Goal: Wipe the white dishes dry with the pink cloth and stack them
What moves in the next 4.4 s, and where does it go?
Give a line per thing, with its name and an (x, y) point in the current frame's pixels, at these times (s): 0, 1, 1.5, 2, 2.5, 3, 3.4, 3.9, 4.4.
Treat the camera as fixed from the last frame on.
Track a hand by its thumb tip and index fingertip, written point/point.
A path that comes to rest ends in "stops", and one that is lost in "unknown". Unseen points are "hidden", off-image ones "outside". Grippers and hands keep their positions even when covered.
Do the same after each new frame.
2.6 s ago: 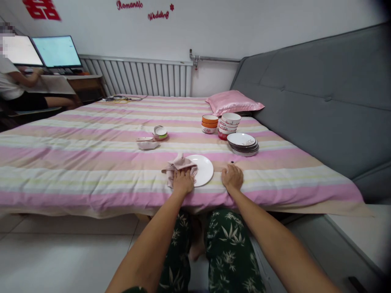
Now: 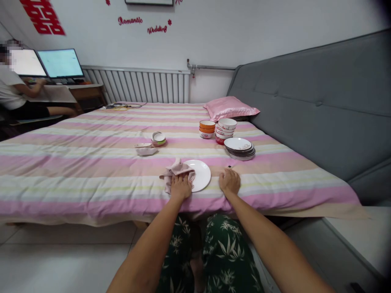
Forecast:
plain white plate: (195, 175) (195, 175) (195, 175) (195, 175) (195, 175) (195, 175) (195, 175) (188, 166) (192, 141)
pink cloth: (177, 174) (178, 174) (177, 174) (178, 174) (178, 174) (176, 173) (175, 171) (173, 166) (183, 142)
left hand: (190, 181)/(186, 173) (190, 181)/(187, 172) (190, 181)/(187, 173) (190, 180)/(186, 172) (189, 181)/(186, 172) (188, 180)/(186, 172) (187, 178)/(185, 171) (189, 167)/(185, 161) (199, 144)/(197, 139)
right hand: (224, 174)/(225, 169) (224, 173)/(225, 169) (223, 173)/(224, 169) (224, 173)/(225, 169) (223, 173)/(225, 169) (222, 171)/(223, 168) (207, 166)/(205, 166) (195, 150)/(191, 154) (200, 129)/(195, 130)

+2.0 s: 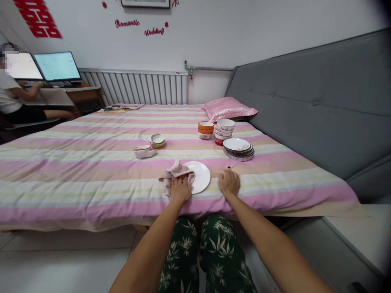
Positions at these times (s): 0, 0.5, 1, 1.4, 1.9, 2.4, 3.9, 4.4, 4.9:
plain white plate: (194, 177) (194, 177) (194, 177) (194, 177) (188, 168) (191, 143) (195, 149) (200, 142) (199, 140)
pink cloth: (177, 177) (177, 177) (176, 176) (174, 174) (172, 169) (182, 144) (182, 155) (189, 154) (191, 155)
left hand: (190, 183)/(186, 174) (189, 183)/(186, 174) (188, 183)/(185, 174) (187, 181)/(185, 173) (188, 169)/(184, 163) (198, 145)/(196, 140) (184, 141)/(183, 139) (192, 142)/(188, 139) (195, 143)/(194, 142)
right hand: (223, 175)/(224, 170) (223, 175)/(224, 170) (222, 172)/(222, 169) (207, 168)/(205, 168) (195, 152)/(191, 156) (198, 131)/(194, 132) (206, 136)/(200, 139) (215, 136)/(209, 137) (214, 136)/(207, 135)

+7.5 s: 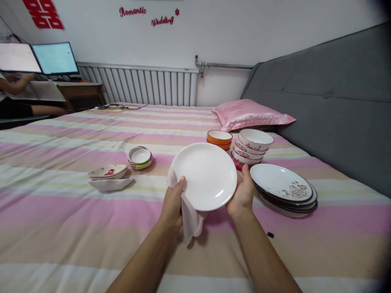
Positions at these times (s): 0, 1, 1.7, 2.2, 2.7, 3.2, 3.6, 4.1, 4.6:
plain white plate: (204, 177) (206, 192) (200, 180) (199, 177) (204, 181) (214, 209) (210, 200) (205, 187) (201, 178)
pink cloth: (187, 212) (177, 211) (187, 213) (196, 218) (185, 215) (174, 218) (174, 216) (183, 216) (196, 217)
left hand: (188, 178)/(189, 174) (185, 178)/(188, 177) (183, 179)/(186, 174) (187, 183)/(191, 177) (186, 177)/(193, 175) (194, 185)/(202, 189) (189, 181)/(196, 181) (185, 178)/(191, 176) (190, 182)/(194, 178)
right hand: (244, 165)/(224, 162) (223, 167)/(218, 166) (227, 170)/(223, 167) (230, 173)/(226, 168) (238, 161)/(223, 161) (225, 173)/(216, 172) (225, 169)/(217, 166) (228, 165)/(223, 163) (230, 167)/(225, 166)

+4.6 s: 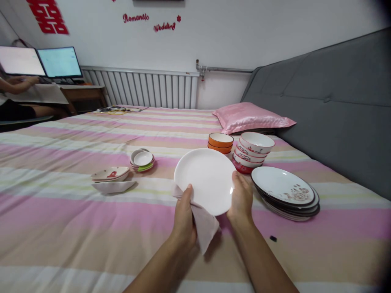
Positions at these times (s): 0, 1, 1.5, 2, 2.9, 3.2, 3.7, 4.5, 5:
plain white plate: (206, 181) (208, 185) (202, 195) (196, 207) (196, 207) (196, 207) (196, 207) hidden hidden
pink cloth: (200, 220) (181, 207) (172, 201) (184, 207) (192, 201) (195, 204) (194, 203) (184, 217) (185, 218)

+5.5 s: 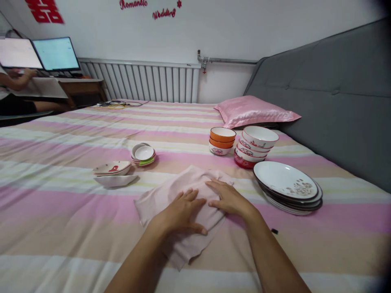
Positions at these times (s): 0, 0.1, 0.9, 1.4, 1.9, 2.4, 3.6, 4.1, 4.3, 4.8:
pink cloth: (186, 212) (186, 212) (187, 212) (188, 212) (187, 212) (187, 212) (188, 216) (188, 216) (188, 216) (191, 219)
left hand: (206, 233)/(207, 202) (207, 238)/(208, 202) (199, 206)/(199, 189) (197, 206)/(191, 186) (196, 206)/(188, 186) (191, 202)/(195, 190) (194, 204)/(192, 207) (178, 184)/(175, 187) (172, 187)/(168, 188) (185, 186)/(177, 197)
right hand: (211, 203)/(206, 183) (216, 205)/(209, 183) (211, 189)/(205, 181) (194, 196)/(194, 181) (195, 198)/(197, 182) (199, 197)/(193, 188) (200, 194)/(203, 197) (200, 195)/(203, 197) (203, 192)/(204, 187) (206, 192)/(206, 191)

